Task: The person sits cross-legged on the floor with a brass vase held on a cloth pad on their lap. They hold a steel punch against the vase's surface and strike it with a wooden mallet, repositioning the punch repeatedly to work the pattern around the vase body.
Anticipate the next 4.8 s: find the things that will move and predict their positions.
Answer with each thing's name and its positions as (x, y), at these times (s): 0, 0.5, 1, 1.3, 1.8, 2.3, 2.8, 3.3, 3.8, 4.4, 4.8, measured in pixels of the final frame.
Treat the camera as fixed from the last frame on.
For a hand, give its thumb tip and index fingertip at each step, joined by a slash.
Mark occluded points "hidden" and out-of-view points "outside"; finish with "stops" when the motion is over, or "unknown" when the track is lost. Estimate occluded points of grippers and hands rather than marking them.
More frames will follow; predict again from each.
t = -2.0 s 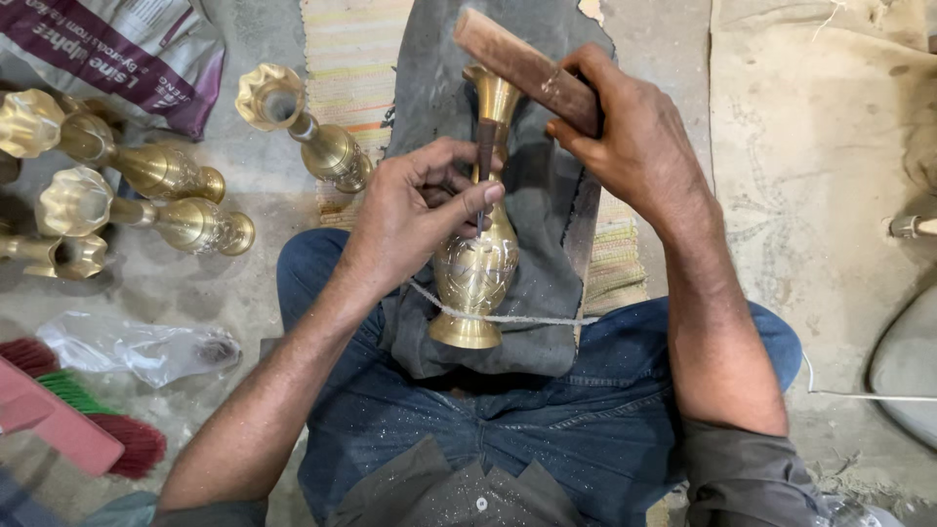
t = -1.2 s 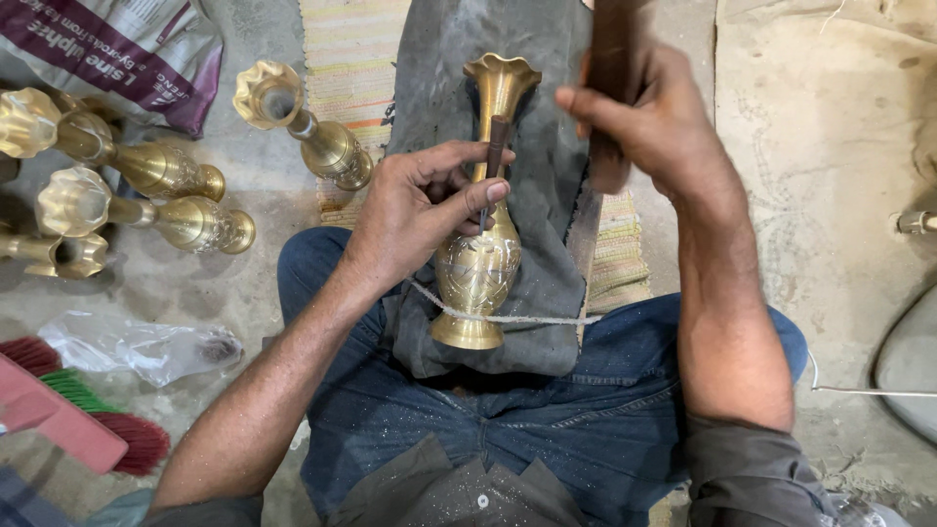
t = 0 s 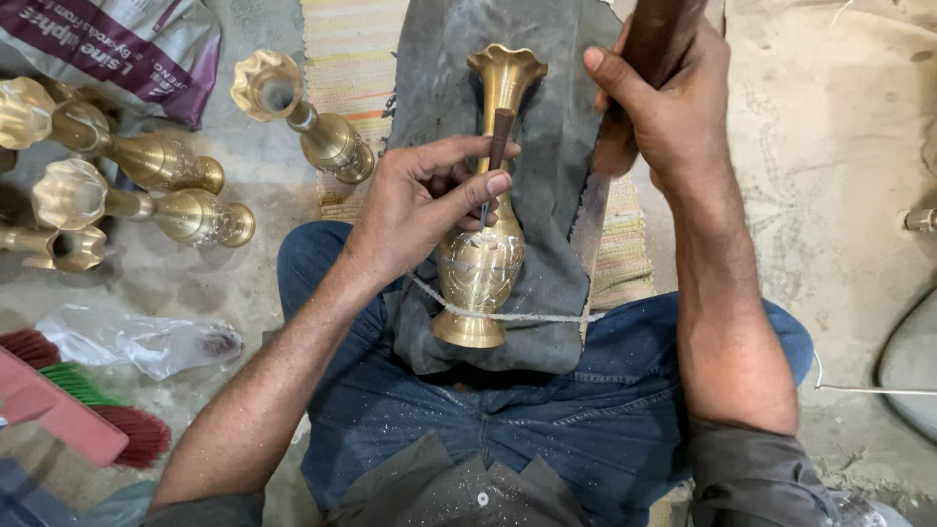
wooden mallet: (653, 51) (544, 109) (658, 49) (628, 56) (539, 105) (579, 56) (537, 101) (550, 97) (532, 217) (577, 137) (546, 52)
steel punch: (496, 158) (491, 166) (498, 156) (494, 155) (488, 163) (490, 159) (486, 164) (477, 149) (428, 126) (491, 163) (477, 153)
left hand: (499, 187)/(509, 148) (497, 188)/(509, 154) (497, 187)/(512, 151) (496, 183)/(508, 147) (492, 186)/(506, 156) (490, 187)/(508, 152) (490, 191)/(507, 158) (477, 174)/(493, 140) (434, 126)/(437, 95) (503, 197)/(490, 158) (498, 182)/(476, 148)
right hand: (587, 59)/(608, 74) (569, 147)/(582, 112) (596, 65)/(611, 69) (578, 100)/(595, 99) (568, 142)/(578, 107) (571, 115)/(605, 108) (573, 138)/(587, 101) (580, 134)/(603, 105) (517, 271)/(539, 229) (563, 196)/(593, 158) (578, 78)/(575, 30)

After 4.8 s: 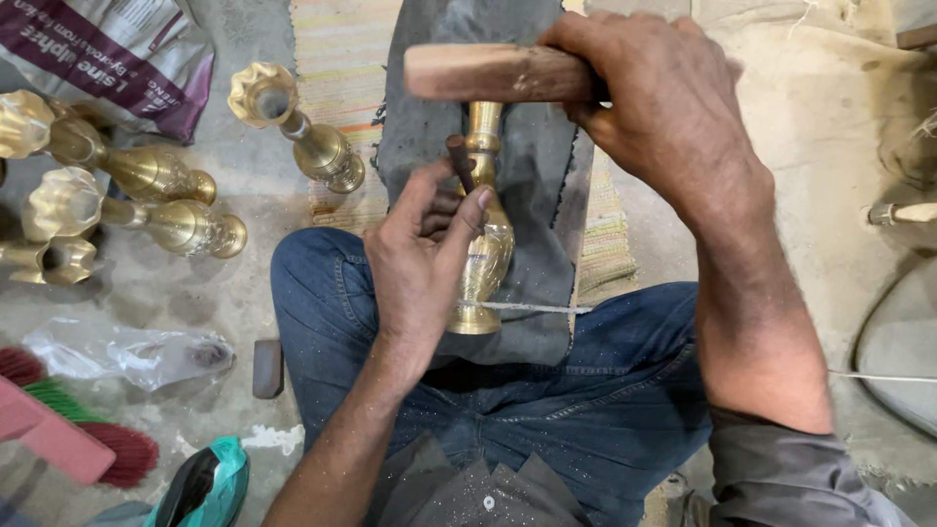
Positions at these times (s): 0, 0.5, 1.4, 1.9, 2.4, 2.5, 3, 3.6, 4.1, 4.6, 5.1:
wooden mallet: (527, 73) (532, 79) (535, 99) (515, 67) (527, 67) (524, 107) (533, 66) (529, 108) (518, 78) (552, 68) (539, 74)
left hand: (485, 197)/(462, 165) (486, 195)/(466, 172) (473, 195)/(455, 171) (475, 193)/(456, 172) (474, 197)/(458, 174) (473, 199)/(458, 166) (474, 200)/(457, 161) (478, 199)/(460, 170) (479, 207)/(461, 175) (477, 202)/(458, 170) (481, 210)/(459, 184)
right hand: (559, 97)/(554, 52) (568, 75)/(566, 51) (583, 91)/(596, 79) (554, 93)/(570, 65) (580, 113)/(584, 96) (580, 109)/(578, 78) (571, 110)/(592, 88) (573, 102)/(582, 85) (569, 113)/(587, 87) (560, 105)/(598, 100) (583, 117)/(587, 98)

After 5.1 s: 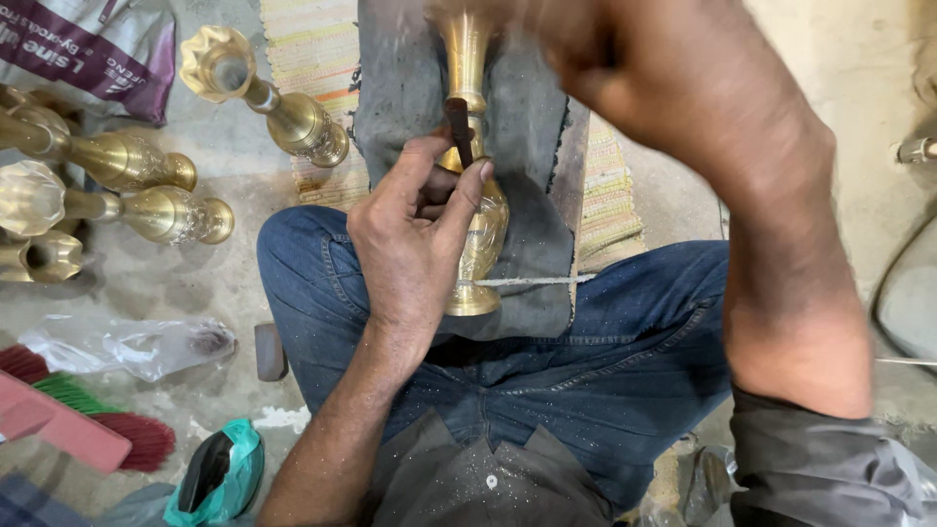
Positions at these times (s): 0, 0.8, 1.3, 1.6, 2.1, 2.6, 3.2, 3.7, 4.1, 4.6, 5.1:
wooden mallet: (534, 18) (532, 71) (520, 61) (568, 18) (570, 22) (575, 27) (525, 87) (520, 47) (541, 120) (532, 178) (539, 22)
steel punch: (461, 136) (464, 144) (458, 138) (459, 137) (459, 141) (461, 149) (448, 156) (451, 159) (414, 138) (441, 105) (497, 139)
engraved brass vase: (489, 203) (489, 203) (489, 203) (489, 203) (489, 203) (489, 203) (489, 203) (489, 203) (489, 203) (492, 200) (516, 186)
left hand: (482, 172)/(457, 146) (484, 173)/(457, 146) (479, 172)/(455, 124) (479, 176)/(455, 138) (479, 176)/(454, 131) (478, 183)/(454, 143) (467, 185)/(442, 144) (473, 186)/(441, 149) (436, 143)/(427, 122) (468, 116)/(457, 90) (529, 166)/(501, 123)
right hand: (584, 63)/(587, 42) (590, 58)/(589, 33) (583, 64)/(587, 29) (598, 71)/(587, 45) (572, 68)/(588, 39) (595, 77)/(605, 55) (601, 73)/(596, 48) (567, 82)/(582, 63) (526, 183)/(552, 146) (520, 229)/(566, 206) (591, 74)/(602, 8)

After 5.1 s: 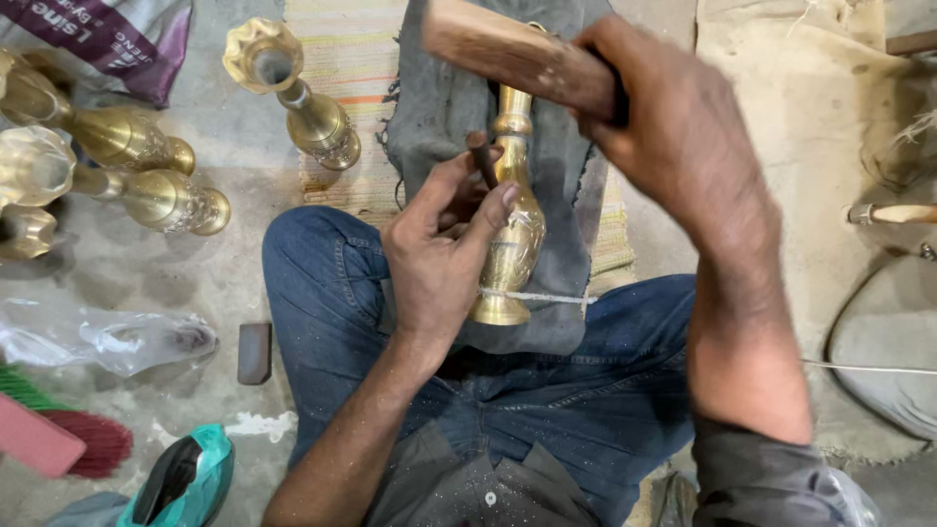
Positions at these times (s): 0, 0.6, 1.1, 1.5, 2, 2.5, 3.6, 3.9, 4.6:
wooden mallet: (534, 63) (533, 78) (549, 47) (556, 84) (570, 47) (550, 72) (559, 62) (551, 125) (549, 134)
steel punch: (485, 165) (482, 168) (477, 164) (472, 168) (467, 166) (468, 174) (465, 178) (466, 192) (468, 200)
left hand: (513, 194)/(490, 151) (504, 196)/(479, 153) (498, 199)/(478, 154) (494, 201)/(475, 160) (490, 202)/(471, 165) (493, 207)/(472, 160) (490, 212)/(469, 164) (483, 216)/(459, 170) (488, 221)/(464, 180)
right hand: (578, 117)/(593, 59) (573, 87)/(587, 56) (616, 81)/(617, 42) (622, 91)/(615, 48) (607, 98)/(635, 62) (619, 99)/(608, 48) (612, 119)/(628, 83) (628, 118)/(631, 91) (632, 136)/(634, 104)

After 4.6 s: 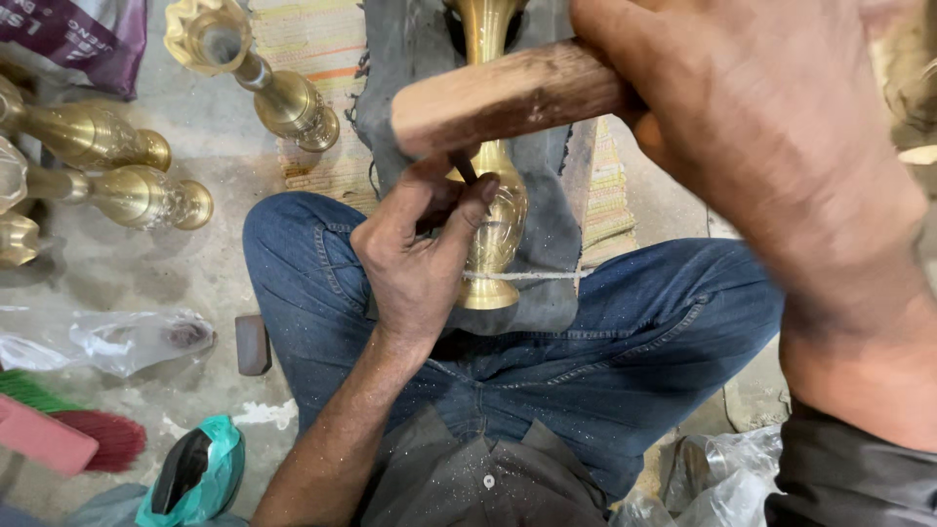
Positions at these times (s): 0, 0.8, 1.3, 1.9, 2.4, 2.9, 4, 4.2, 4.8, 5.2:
wooden mallet: (545, 91) (525, 60) (529, 73) (542, 67) (541, 61) (549, 115) (555, 116) (540, 119) (554, 59) (551, 58)
left hand: (487, 189)/(459, 148) (477, 190)/(458, 148) (486, 190)/(463, 157) (481, 196)/(461, 162) (481, 200)/(461, 172) (484, 200)/(461, 174) (488, 198)/(464, 181) (484, 203)/(464, 175) (485, 205)/(457, 169) (481, 211)/(458, 163)
right hand: (633, 85)/(634, 50) (628, 85)/(617, 52) (648, 93)/(616, 42) (650, 95)/(643, 71) (636, 106)/(628, 69) (637, 113)/(635, 75) (644, 113)/(639, 80) (633, 111)/(632, 84) (632, 112)/(622, 74) (605, 108)/(615, 59)

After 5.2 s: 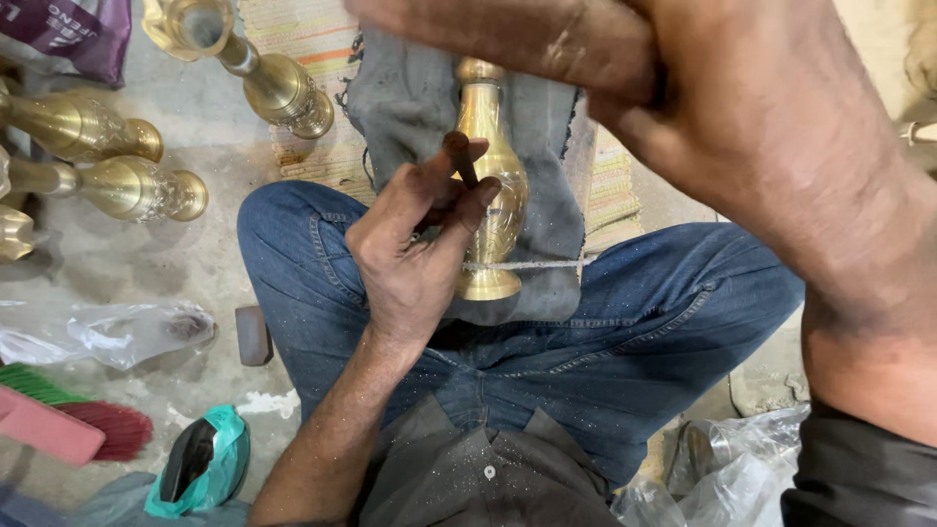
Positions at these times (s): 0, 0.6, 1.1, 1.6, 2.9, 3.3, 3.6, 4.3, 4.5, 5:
wooden mallet: (553, 35) (544, 66) (562, 41) (552, 101) (550, 21) (499, 93) (478, 84) outside (505, 33) (562, 20)
steel punch: (464, 162) (465, 161) (465, 162) (471, 179) (377, 89) (378, 47) (377, 41) (476, 130) (477, 109) (465, 123)
engraved brass vase: (495, 167) (495, 167) (495, 167) (495, 167) (495, 167) (455, 126) (446, 129) (435, 83) stops
left hand: (484, 196)/(460, 148) (485, 196)/(462, 150) (488, 200)/(465, 162) (489, 201)/(469, 158) (397, 97)/(385, 65) (380, 19)/outside (381, 3)/outside (483, 162)/(477, 110) (477, 150)/(467, 105) (468, 161)/(468, 112)
right hand: (610, 87)/(620, 35) (621, 97)/(620, 29) (638, 94)/(637, 61) (634, 99)/(629, 54) (522, 99)/(545, 58) (478, 170)/(491, 104) (462, 164)/(497, 120) (542, 59)/outside (532, 77)/(537, 5) (546, 62)/(583, 41)

